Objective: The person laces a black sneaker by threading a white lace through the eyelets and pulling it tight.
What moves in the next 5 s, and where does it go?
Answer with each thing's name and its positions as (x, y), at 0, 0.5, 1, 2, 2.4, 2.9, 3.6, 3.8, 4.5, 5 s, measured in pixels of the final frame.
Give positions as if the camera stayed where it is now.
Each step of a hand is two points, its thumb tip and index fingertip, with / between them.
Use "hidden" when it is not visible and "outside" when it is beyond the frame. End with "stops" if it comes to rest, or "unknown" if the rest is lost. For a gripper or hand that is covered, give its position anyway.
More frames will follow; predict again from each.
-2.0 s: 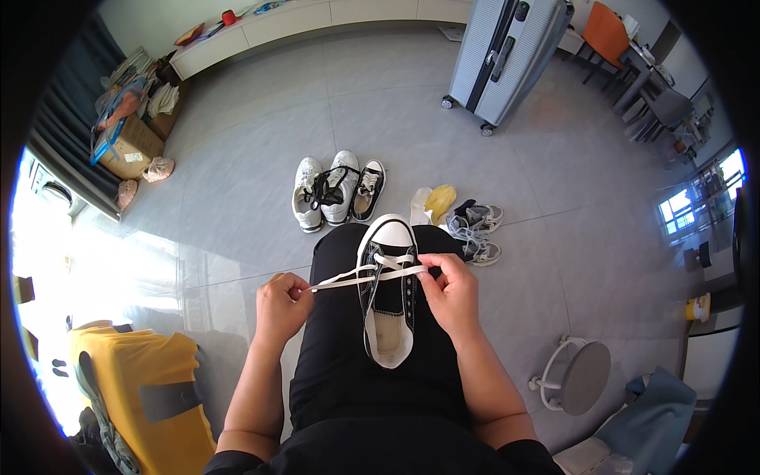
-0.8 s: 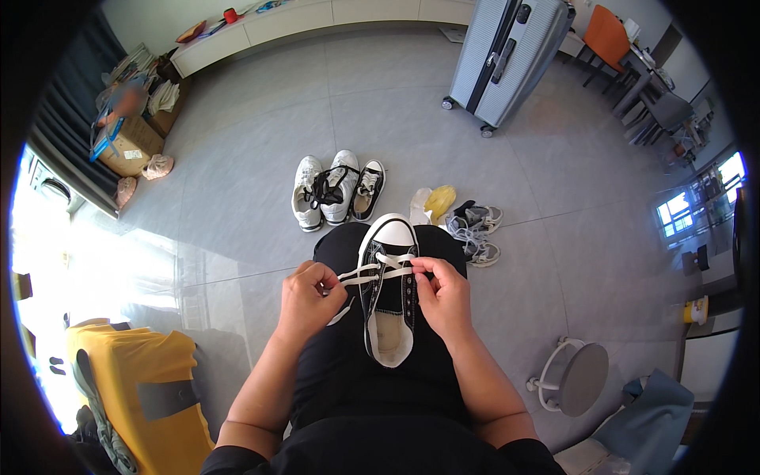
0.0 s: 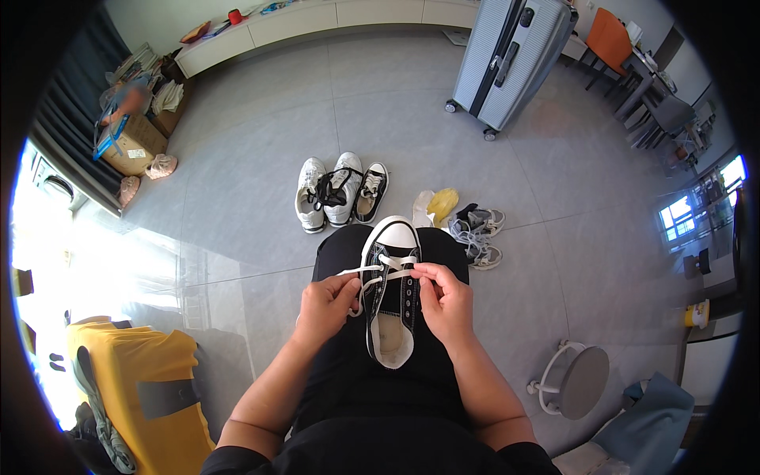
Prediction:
white shoelace: (382, 275) (374, 268) (387, 237) (400, 231) (396, 233) (386, 248) (384, 263) (391, 266) (379, 257) (379, 258)
left hand: (357, 281)/(359, 278) (307, 219)/(318, 211) (399, 275)/(401, 268) (307, 227)/(318, 232) (299, 230)/(302, 224) (294, 242)/(289, 231) (398, 296)/(404, 287) (383, 289)/(383, 286) (401, 289)/(396, 289) (403, 287)/(399, 287)
right hand: (423, 276)/(418, 265) (419, 274)/(420, 265) (400, 261)/(394, 256) (516, 231)/(506, 227) (529, 238)/(521, 234) (496, 262)/(488, 261) (410, 292)/(392, 306) (406, 292)/(414, 286) (420, 299)/(417, 279) (420, 297)/(416, 278)

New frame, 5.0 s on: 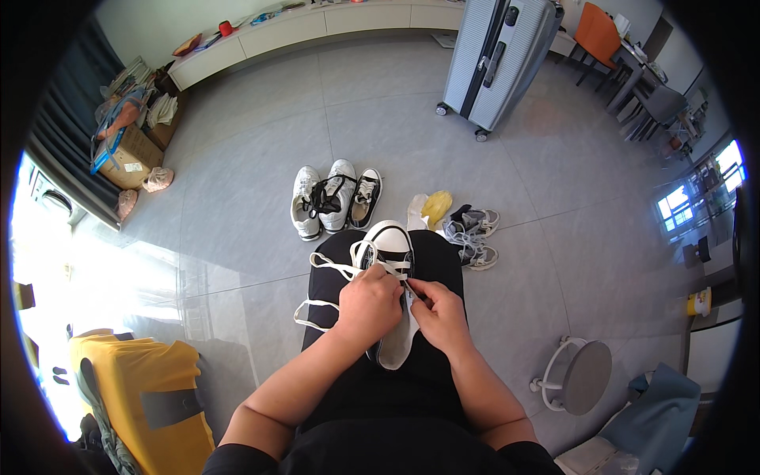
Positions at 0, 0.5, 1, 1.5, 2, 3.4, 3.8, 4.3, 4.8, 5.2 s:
white shoelace: (372, 261) (378, 263) (395, 276) (396, 277) (395, 275) (400, 278) (397, 273) (394, 273) stops
left hand: (397, 289)/(393, 290) (398, 293)/(396, 285) (366, 278)/(369, 270) (359, 276)/(358, 261) (364, 271)/(352, 260) (381, 282)/(383, 272) (389, 303)/(376, 291) (381, 308)/(373, 298) (368, 304)/(366, 295) (366, 299)/(365, 293)
right hand: (414, 298)/(409, 280) (423, 279)/(421, 282) (491, 278)/(485, 279) (544, 293)/(536, 281) (481, 276)/(490, 268) (489, 277)/(492, 270) (468, 299)/(462, 255) (403, 291)/(398, 284) (389, 297)/(393, 294) (383, 295)/(387, 293)

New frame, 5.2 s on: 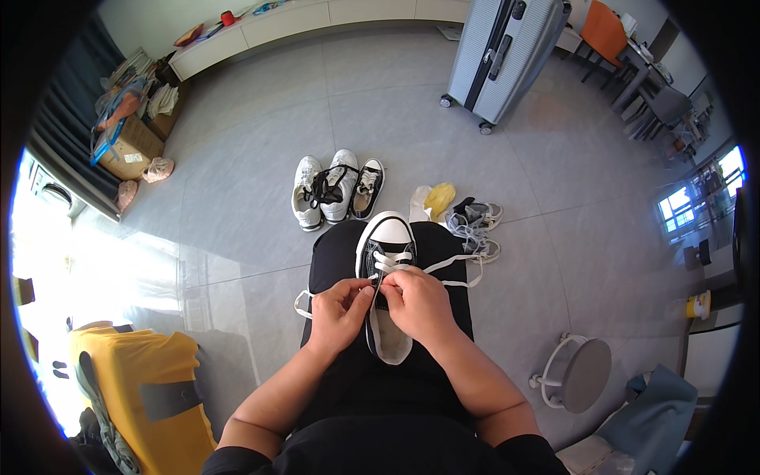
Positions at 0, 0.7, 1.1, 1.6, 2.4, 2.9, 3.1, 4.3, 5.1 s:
white shoelace: (393, 262) (381, 283) (377, 284) (393, 278) (382, 278) (378, 282) (378, 282) (353, 271) (397, 261)
left hand: (368, 291)/(367, 285) (277, 266)/(289, 267) (218, 264)/(217, 264) (364, 298)/(366, 287) (325, 309)/(317, 311) (312, 329)/(307, 328) (323, 323)/(317, 321) (312, 248)/(309, 232) (263, 226)/(272, 218)
right hand: (385, 287)/(390, 286) (433, 288)/(438, 281) (433, 282)/(436, 276) (425, 287)/(427, 267) (412, 289)/(413, 269) (410, 288)/(408, 270) (405, 287)/(402, 270) (370, 294)/(379, 282) (456, 223)/(454, 228)

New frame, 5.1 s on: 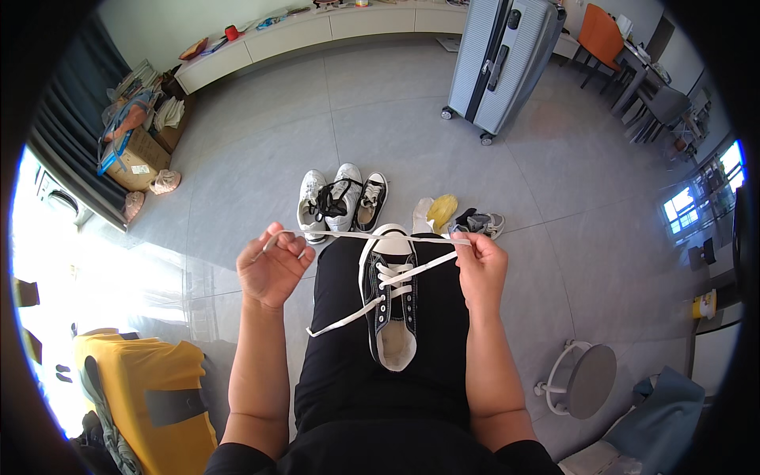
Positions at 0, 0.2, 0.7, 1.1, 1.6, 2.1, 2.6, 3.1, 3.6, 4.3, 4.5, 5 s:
white shoelace: (397, 271) (394, 271) (393, 270) (377, 276) (392, 273) (391, 273) (398, 278) (402, 285) (402, 288) (402, 278) stops
left hand: (268, 237)/(277, 230) (266, 230)/(270, 220) (216, 219)/(222, 218) (208, 216)/(216, 213) (401, 300)/(394, 299) (400, 298)/(393, 299) (396, 299)/(389, 291) (381, 295)/(378, 281) (387, 302)/(375, 291) (394, 297)/(398, 290) (391, 300)/(392, 296) (389, 297)/(382, 296)
right hand: (454, 233)/(453, 238) (451, 237)/(449, 242) (428, 245)/(427, 243) (396, 300)/(412, 284) (413, 307)/(412, 296) (415, 302)/(409, 296) (442, 280)/(438, 284) (536, 286)/(528, 278) (573, 294)/(567, 287) (421, 301)/(420, 292) (423, 301)/(423, 298) (410, 291)/(422, 299)

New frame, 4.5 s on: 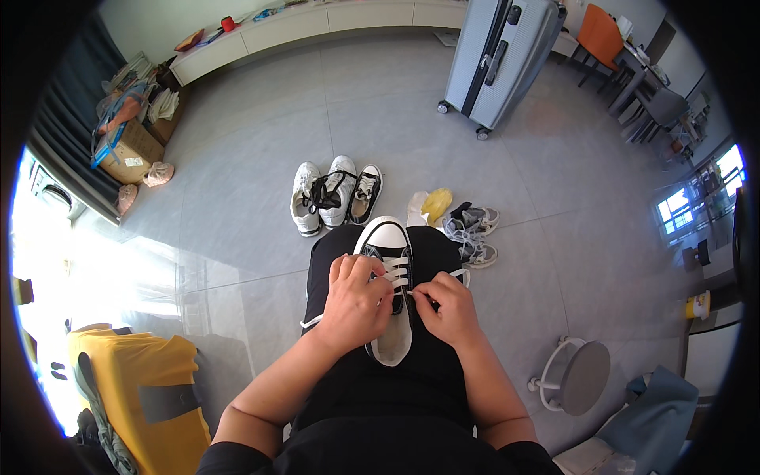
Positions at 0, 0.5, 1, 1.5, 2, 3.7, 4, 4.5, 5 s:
white shoelace: (397, 272) (394, 270) (396, 274) (395, 277) (389, 276) (379, 290) (378, 291) (390, 282) (387, 283)
left hand: (386, 294)/(388, 289) (384, 290)/(377, 289) (389, 290)/(379, 290) (384, 311)/(380, 270) (374, 312)/(368, 308) (263, 273)/(273, 279) (228, 272)/(236, 279) (366, 305)/(366, 297) (353, 312)/(348, 312)
right hand: (418, 295)/(419, 292) (405, 285)/(418, 292) (422, 280)/(433, 288) (449, 275)/(451, 282) (419, 291)/(412, 283) (414, 301)/(418, 286) (422, 295)/(424, 282) (421, 289)/(426, 272) (417, 286)/(420, 280)

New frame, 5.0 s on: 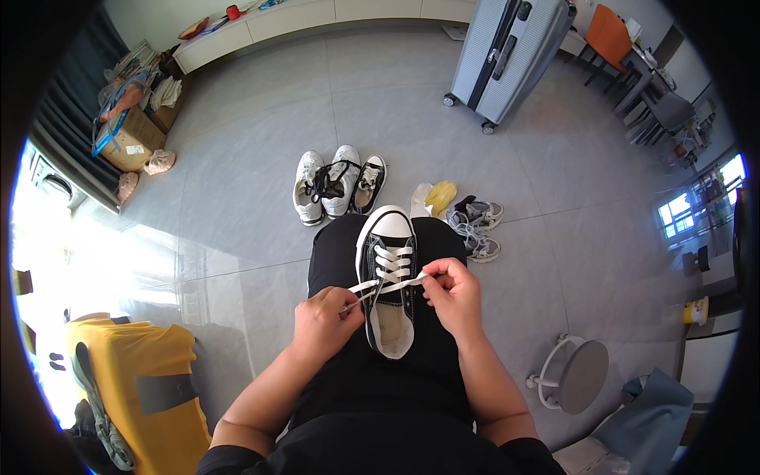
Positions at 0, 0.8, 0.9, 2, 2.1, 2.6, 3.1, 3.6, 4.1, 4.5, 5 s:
white shoelace: (391, 274) (392, 274) (391, 274) (388, 274) (387, 273) (363, 270) (328, 241) (368, 233) (398, 255) (393, 256) (390, 269)
left hand: (355, 303)/(351, 303) (365, 302)/(361, 292) (363, 299)/(361, 294) (357, 290)/(350, 285) (352, 286)/(344, 283) (262, 228)/(280, 193) (250, 178)/(263, 163) (356, 227)/(353, 225) (402, 261)/(403, 231) (397, 275)/(398, 265) (391, 300)/(391, 296)
right hand: (421, 278)/(425, 272) (411, 288)/(410, 277) (411, 288)/(410, 277) (410, 286)/(408, 280) (412, 285)/(411, 279) (408, 283)/(407, 277) (386, 263)/(387, 250) (399, 177)/(392, 180) (432, 223)/(388, 242) (427, 260)/(413, 262) (404, 301)/(406, 288)

